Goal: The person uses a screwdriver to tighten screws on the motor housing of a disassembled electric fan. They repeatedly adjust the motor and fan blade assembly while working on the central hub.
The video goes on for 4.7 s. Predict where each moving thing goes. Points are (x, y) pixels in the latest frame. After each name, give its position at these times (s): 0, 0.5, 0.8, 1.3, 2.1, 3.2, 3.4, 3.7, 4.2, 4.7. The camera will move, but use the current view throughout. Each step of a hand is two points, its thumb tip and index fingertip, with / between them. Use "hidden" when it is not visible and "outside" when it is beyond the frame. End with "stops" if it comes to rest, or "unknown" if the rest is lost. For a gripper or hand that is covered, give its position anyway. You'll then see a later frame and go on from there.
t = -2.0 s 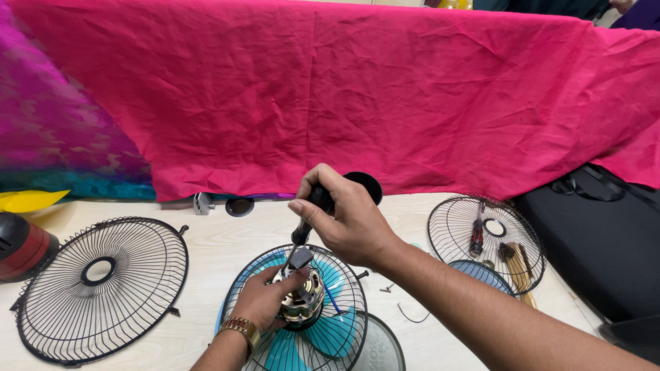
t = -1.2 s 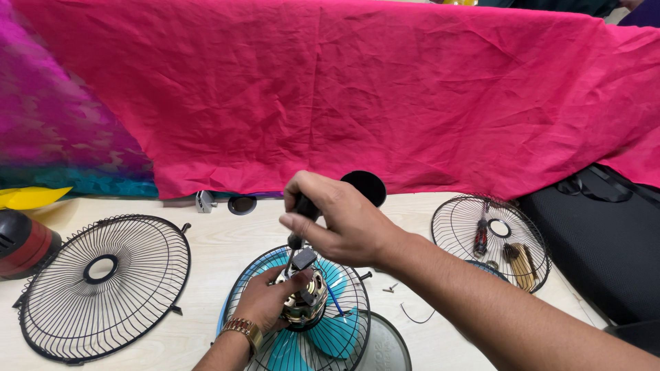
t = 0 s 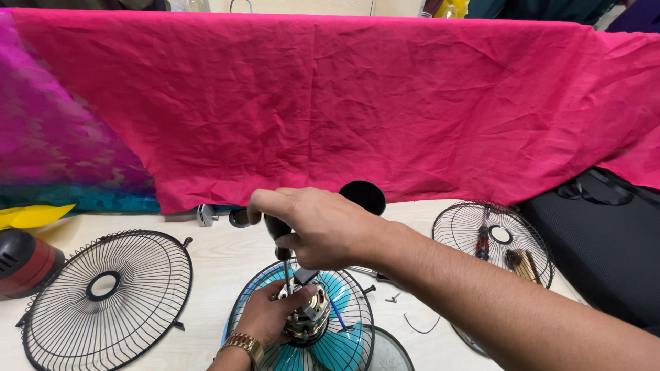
screwdriver with thick black handle: (282, 242) (287, 246) (287, 246) (298, 254) (301, 249) (302, 252) (303, 257) (302, 257) (304, 255) (316, 250)
left hand: (312, 289)/(295, 288) (313, 289)/(290, 288) (316, 288)/(297, 286) (319, 291)/(298, 288) (320, 292)/(297, 289) (320, 295)/(300, 293) stops
right hand: (262, 253)/(252, 217) (275, 255)/(289, 224) (266, 250)/(267, 213) (283, 248)/(291, 219) (289, 248)/(304, 215) (295, 264)/(285, 222) (298, 258)/(311, 227) (292, 257)/(310, 225) (297, 258)/(304, 227) (301, 258)/(308, 215)

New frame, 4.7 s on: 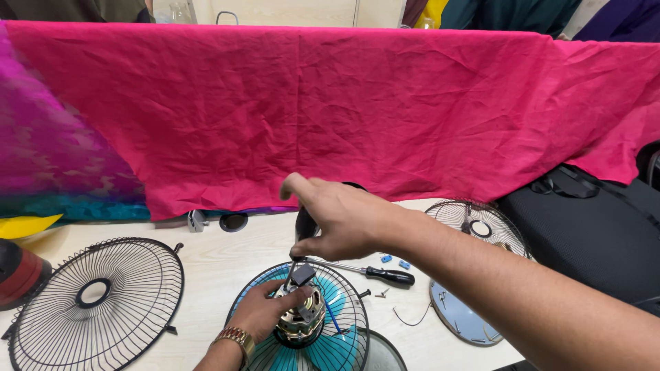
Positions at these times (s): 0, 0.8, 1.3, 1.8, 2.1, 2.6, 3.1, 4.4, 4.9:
screwdriver with thick black handle: (301, 242) (292, 248) (293, 246) (293, 244) (293, 244) (291, 241) (295, 241) (347, 192) (365, 266)
left hand: (309, 292)/(293, 291) (309, 292)/(281, 292) (310, 294)/(291, 295) (307, 291)/(293, 293) (308, 293)/(294, 294) (308, 293)/(294, 290) (308, 295)/(295, 294) (307, 293)/(285, 282) (313, 335)/(283, 271)
right hand: (287, 251)/(292, 210) (293, 251)/(300, 218) (289, 252)/(287, 212) (283, 246)/(302, 215) (280, 245)/(297, 216) (281, 249)/(281, 210) (293, 245)/(301, 215) (359, 195)/(373, 195) (376, 279)/(385, 269)

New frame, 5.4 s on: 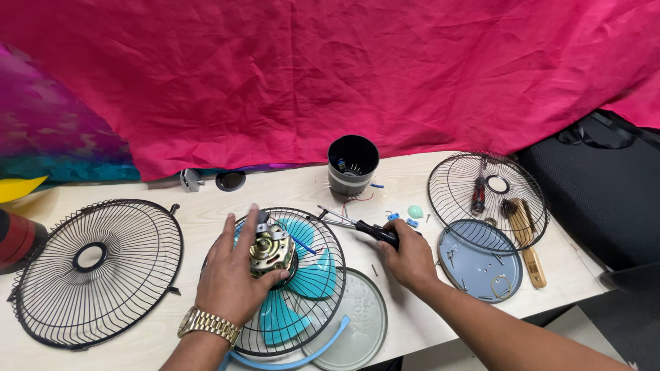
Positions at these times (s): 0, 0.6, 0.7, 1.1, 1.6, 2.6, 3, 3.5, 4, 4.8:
screwdriver with thick black handle: (366, 228) (386, 256) stops
left hand: (286, 275)/(257, 208) (287, 275)/(271, 227) (287, 276)/(272, 227) (288, 273)/(273, 229) (290, 271)/(271, 228) (273, 251)/(272, 234) (274, 251)/(271, 236) (273, 254)/(273, 238) (274, 254)/(274, 238) (273, 256)/(274, 224)
right hand: (379, 245)/(389, 232) (397, 275)/(409, 263) (405, 272)/(416, 264) (483, 271)/(487, 264) (482, 262)/(484, 263) (300, 240)/(302, 236) (292, 247)/(294, 241) (288, 251)/(284, 244) (286, 251)/(279, 243) (280, 256)/(285, 246)

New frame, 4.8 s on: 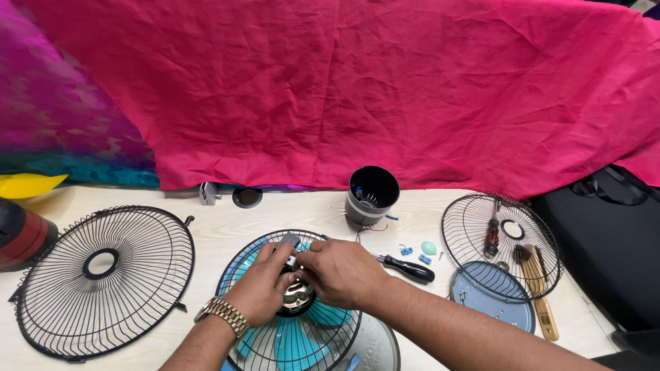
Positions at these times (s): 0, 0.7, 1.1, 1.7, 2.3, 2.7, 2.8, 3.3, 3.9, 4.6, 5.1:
fan motor assembly with teal blades and wire guard: (293, 288) (294, 288) (295, 286) (303, 283) (303, 282) (300, 285) (299, 286) (294, 287) (295, 287) (305, 283) (308, 284)
left hand: (292, 276)/(296, 243) (294, 274)/(297, 245) (294, 274)/(298, 258) (296, 274)/(299, 247) (296, 274)/(298, 256) (295, 275)/(297, 249) (295, 275)/(297, 246) (296, 275)/(297, 247) (297, 275)/(298, 249) (298, 274)/(299, 252) (307, 282)/(307, 241)
right hand: (303, 277)/(307, 267) (304, 279)/(307, 266) (381, 242)/(388, 247) (460, 279)/(465, 280) (461, 273)/(464, 271) (346, 257)/(343, 249) (326, 262)/(323, 255) (308, 276)/(307, 265) (318, 267)/(315, 259) (463, 274)/(469, 279) (462, 274)/(466, 277)

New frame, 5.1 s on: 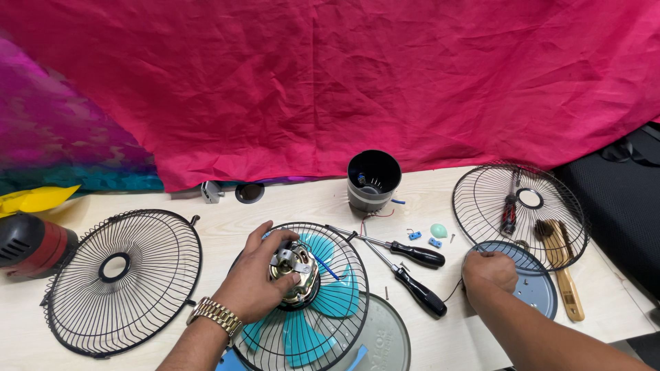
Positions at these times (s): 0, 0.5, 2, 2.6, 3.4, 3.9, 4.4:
fan motor assembly with teal blades and wire guard: (295, 279) (285, 285) stops
small metal screw: hidden (360, 237) (320, 240) (297, 262) hidden hidden hidden
left hand: (297, 277)/(297, 236) (335, 237)/(334, 235) (292, 237)/(288, 240) (299, 282)/(284, 236) (299, 286)/(283, 241) (303, 296)/(284, 240) (302, 296)/(286, 237)
right hand: (475, 257)/(480, 260) (375, 245)/(373, 237) (323, 249)/(321, 241) (300, 265)/(299, 257) (295, 279)/(293, 269) (292, 277)/(293, 269) (292, 281)/(298, 267)

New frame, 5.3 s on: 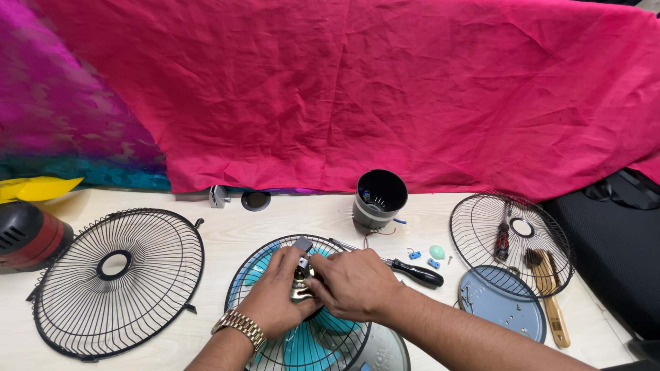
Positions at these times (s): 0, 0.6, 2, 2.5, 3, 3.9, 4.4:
screwdriver with slim black handle: (399, 266) (399, 266) (413, 262) (404, 263) stops
left hand: (318, 305)/(303, 245) (318, 305)/(303, 251) (325, 296)/(294, 250) (311, 272)/(310, 258) (307, 274)/(304, 268) (287, 258)/(277, 259) (276, 254)/(265, 258)
right hand: (310, 283)/(322, 274) (311, 281)/(323, 273) (412, 286)/(414, 283) (391, 272)/(389, 266) (333, 265)/(331, 258) (316, 275)/(313, 270) (316, 282)/(310, 273)

